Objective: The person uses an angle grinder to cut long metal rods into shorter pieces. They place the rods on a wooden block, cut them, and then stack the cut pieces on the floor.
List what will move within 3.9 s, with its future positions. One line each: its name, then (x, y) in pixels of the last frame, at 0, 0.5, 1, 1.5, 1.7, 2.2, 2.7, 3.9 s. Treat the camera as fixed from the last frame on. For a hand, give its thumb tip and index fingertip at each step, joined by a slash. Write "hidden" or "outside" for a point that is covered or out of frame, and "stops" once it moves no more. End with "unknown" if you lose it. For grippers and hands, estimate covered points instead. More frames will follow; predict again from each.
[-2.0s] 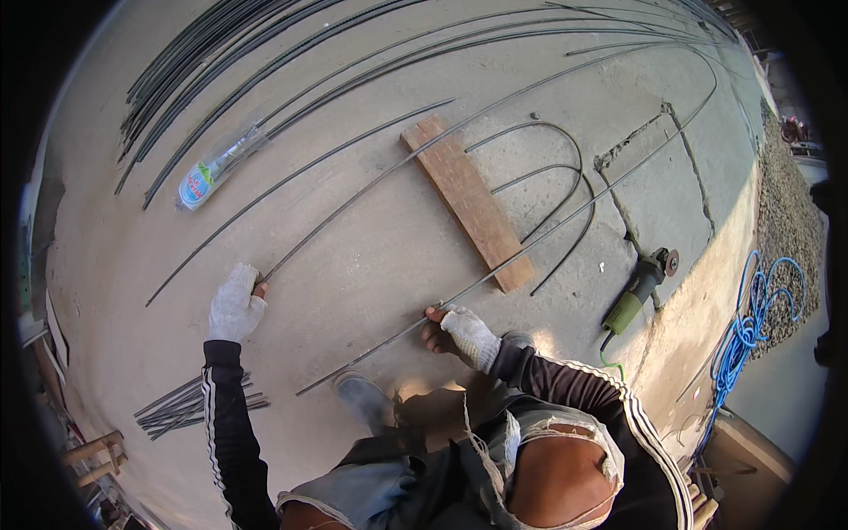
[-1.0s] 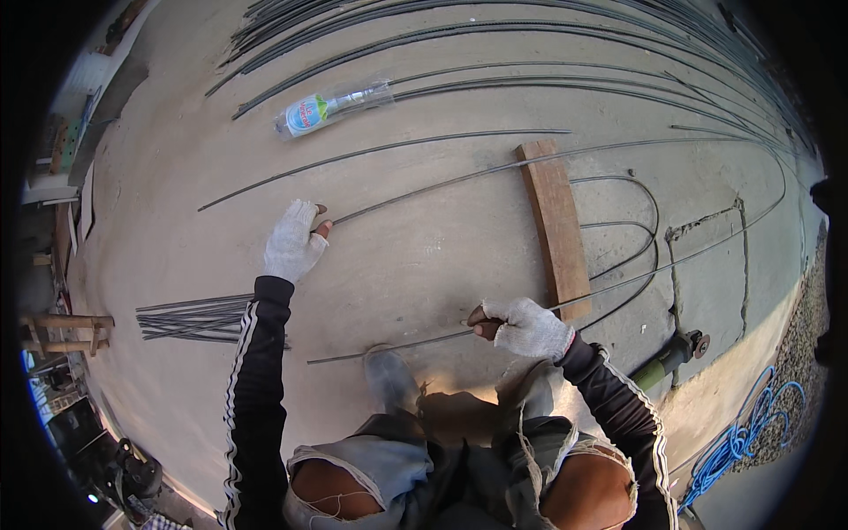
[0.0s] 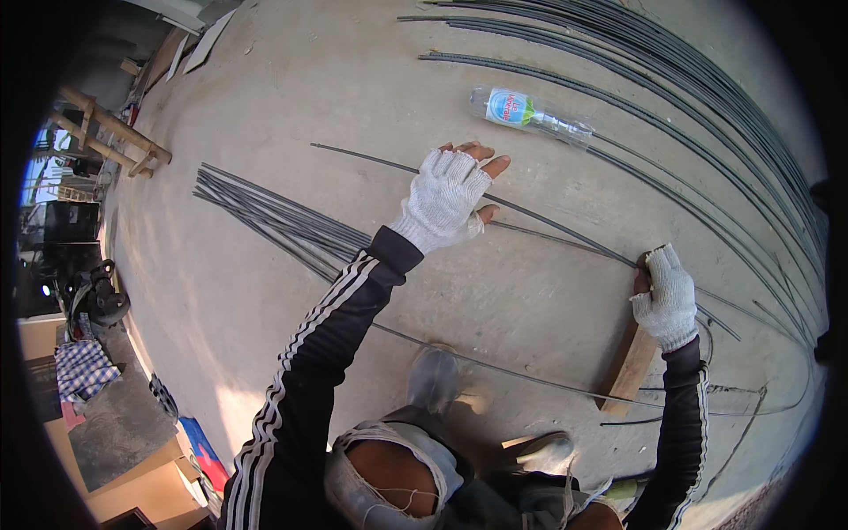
short straight metal rod: (530, 215) (531, 333) (532, 350) (529, 353) (529, 353) (527, 354) (526, 354) (545, 357)
long U-bent metal rod: (623, 400) (623, 400) (623, 400) (606, 397) (606, 397) (606, 397) (608, 398) (697, 415)
left hand: (492, 208)/(505, 162) (492, 342)/(488, 329) (520, 369)/(517, 362) (517, 367)/(513, 361) (518, 366)/(513, 360) (516, 369)/(511, 362) (515, 370)/(511, 364) (487, 363)/(497, 354)
right hand: (642, 277)/(647, 263) (655, 407)/(659, 395) (652, 404)/(651, 397) (650, 394)/(650, 388) (651, 395)/(650, 387) (651, 396)/(650, 387) (650, 397)/(651, 386) (675, 390)/(665, 386)

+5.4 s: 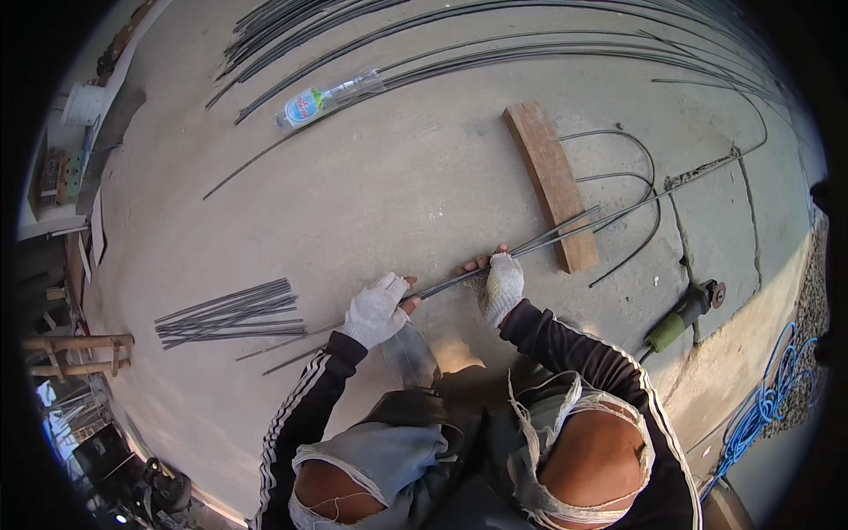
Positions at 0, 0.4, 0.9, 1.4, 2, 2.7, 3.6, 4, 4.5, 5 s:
short straight metal rod: (437, 288) (432, 289) (438, 283) (420, 288) (421, 288) (384, 300) (382, 303) (434, 292) (447, 279) (466, 264)
long U-bent metal rod: (610, 217) (578, 230) (562, 235) (559, 235) (570, 236) (568, 239) (562, 243) (616, 217) (628, 211) (640, 200)
left hand: (404, 301)/(399, 284) (444, 288)/(435, 287) (449, 287)/(437, 282) (450, 285)/(439, 280) (452, 284)/(440, 278) (257, 349)/(257, 340) (255, 350)/(255, 343) (254, 351)/(255, 347) (299, 264)/(301, 256) (534, 246)/(521, 240)
right hand: (496, 249)/(492, 250) (509, 245)/(500, 254) (519, 237)/(506, 247) (517, 237)/(503, 247) (481, 273)/(487, 260) (487, 267)/(500, 261) (489, 267)/(494, 261) (477, 280)/(489, 271) (468, 286)/(466, 275) (436, 287)/(425, 266)

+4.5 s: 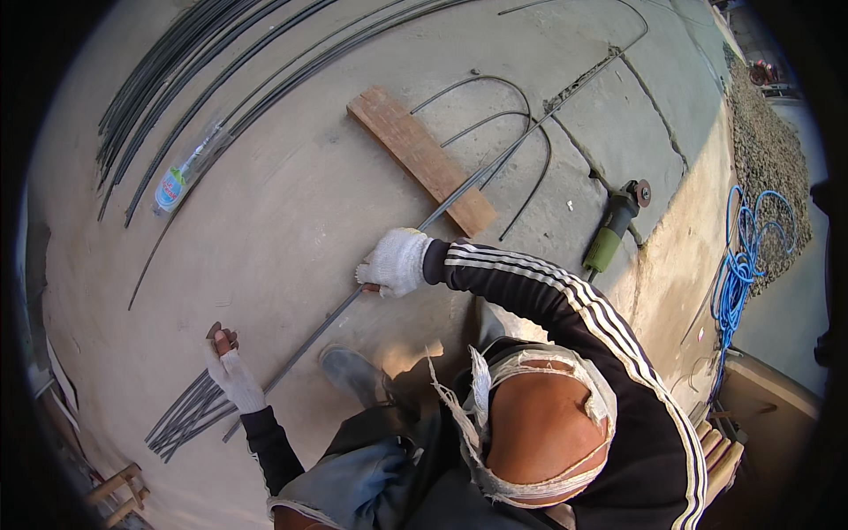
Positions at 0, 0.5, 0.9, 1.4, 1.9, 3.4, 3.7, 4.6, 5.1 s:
short straight metal rod: (358, 291) (370, 270) (376, 259) (381, 259) (376, 260) (373, 253) (375, 254) (343, 294) (373, 264)
long U-bent metal rod: (510, 151) (522, 134) (522, 134) (519, 138) (512, 147) (503, 146) (508, 143) (488, 162) (518, 138)
left hand: (223, 338)/(223, 329) (426, 225)/(412, 225) (435, 215)/(417, 230) (437, 215)/(417, 231) (439, 220)/(417, 233) (446, 204)/(425, 214) (444, 205)/(420, 215) (451, 192)/(438, 201) (446, 205)/(429, 215)
right hand: (380, 290)/(374, 280) (355, 302)/(336, 287) (345, 304)/(329, 289) (337, 316)/(318, 297) (357, 316)/(337, 301) (473, 292)/(465, 282) (401, 303)/(382, 289) (468, 245)/(464, 241) (499, 185)/(503, 180)

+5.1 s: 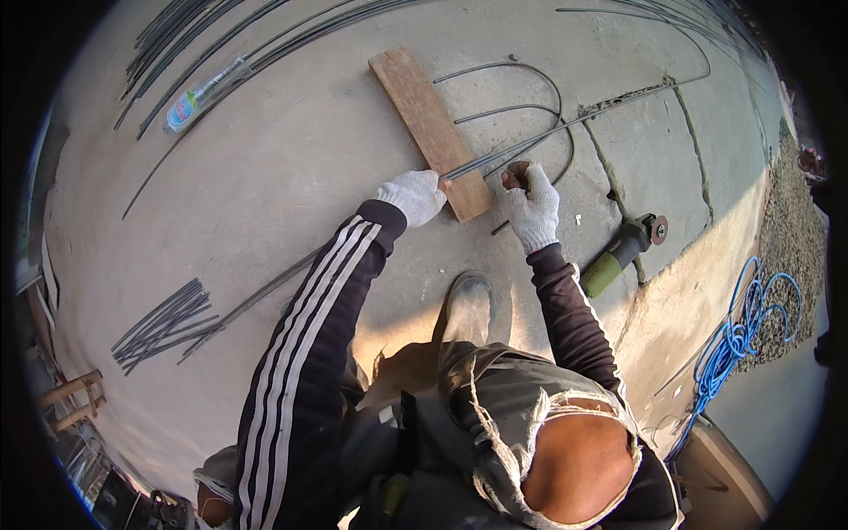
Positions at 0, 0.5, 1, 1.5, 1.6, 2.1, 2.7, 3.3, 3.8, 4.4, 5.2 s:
short straight metal rod: (358, 225) (361, 223) (363, 220) (363, 220) (361, 221) (361, 223) (354, 225) (289, 202) (230, 303) (334, 193) (258, 206)
long U-bent metal rod: (543, 135) (544, 134) (539, 137) (539, 136) (539, 136) (543, 135) (533, 137) (452, 178) stops
left hand: (447, 183)/(429, 190) (446, 183)/(426, 189) (446, 185)/(426, 193) (445, 183)/(424, 190) (444, 183)/(424, 189) (445, 184)/(424, 191) (443, 183)/(421, 184) (407, 141)/(395, 135) (331, 245)/(319, 225) (259, 263)/(255, 259) (222, 277)/(218, 275)
right hand: (508, 177)/(514, 173) (498, 166)/(503, 163) (497, 183)/(503, 178) (497, 167)/(501, 164) (497, 167)/(500, 164) (493, 164)/(499, 158) (511, 205)/(507, 193) (529, 156)/(527, 140) (445, 186)/(429, 161) (456, 133)/(446, 106) (336, 43)/(335, 30)

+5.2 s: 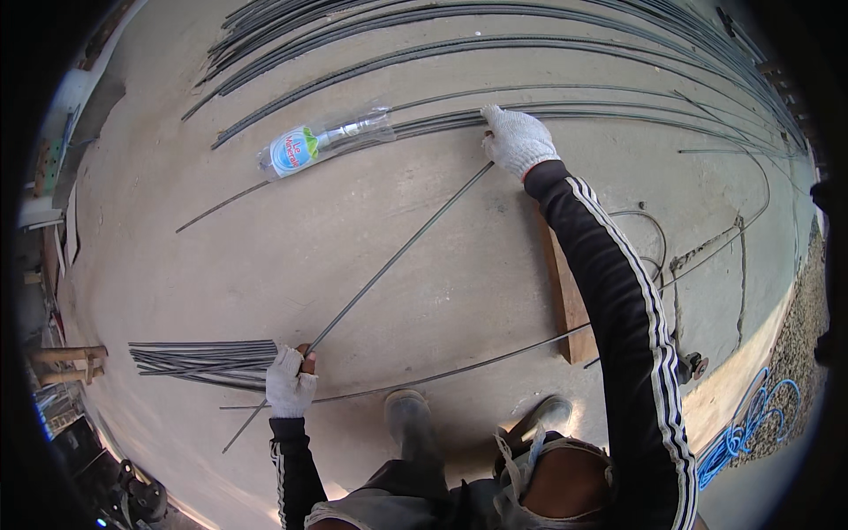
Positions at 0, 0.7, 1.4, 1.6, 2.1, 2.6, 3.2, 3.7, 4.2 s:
short straight metal rod: (364, 289) (334, 290) (313, 286) (336, 293) (384, 291) (380, 288) (368, 294) (361, 297) (360, 299)
left hand: (312, 357)/(307, 351) (296, 357)/(290, 350) (334, 288)/(330, 271) (349, 297)/(348, 278) (391, 299)/(390, 278) (387, 301)/(386, 284) (376, 306)/(370, 288) (370, 310)/(364, 291) (368, 310)/(363, 296)
right hand: (490, 137)/(490, 118) (503, 132)/(495, 119) (551, 213)/(537, 197) (554, 229)/(541, 213) (546, 249)/(536, 232) (540, 247)/(523, 231) (530, 257)/(513, 240) (516, 260)/(502, 244) (514, 262)/(495, 242)

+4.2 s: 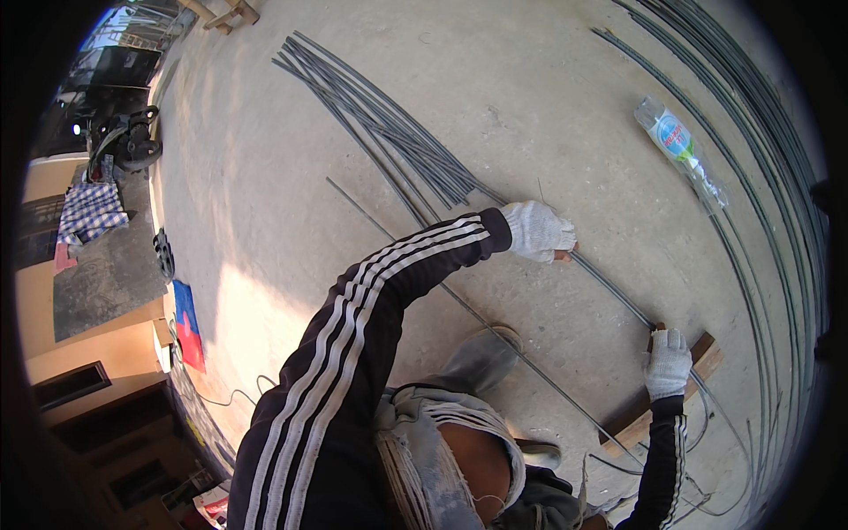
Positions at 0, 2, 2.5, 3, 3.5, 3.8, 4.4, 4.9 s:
short straight metal rod: (556, 244) (587, 265) stops
long U-bent metal rod: (616, 441) (608, 435) (599, 430) stops
left hand: (561, 261)/(568, 248) (546, 242)/(556, 233) (540, 235)/(552, 228) stops
right hand: (648, 353)/(659, 331) (674, 418)/(675, 410) (702, 402)/(705, 398) stops

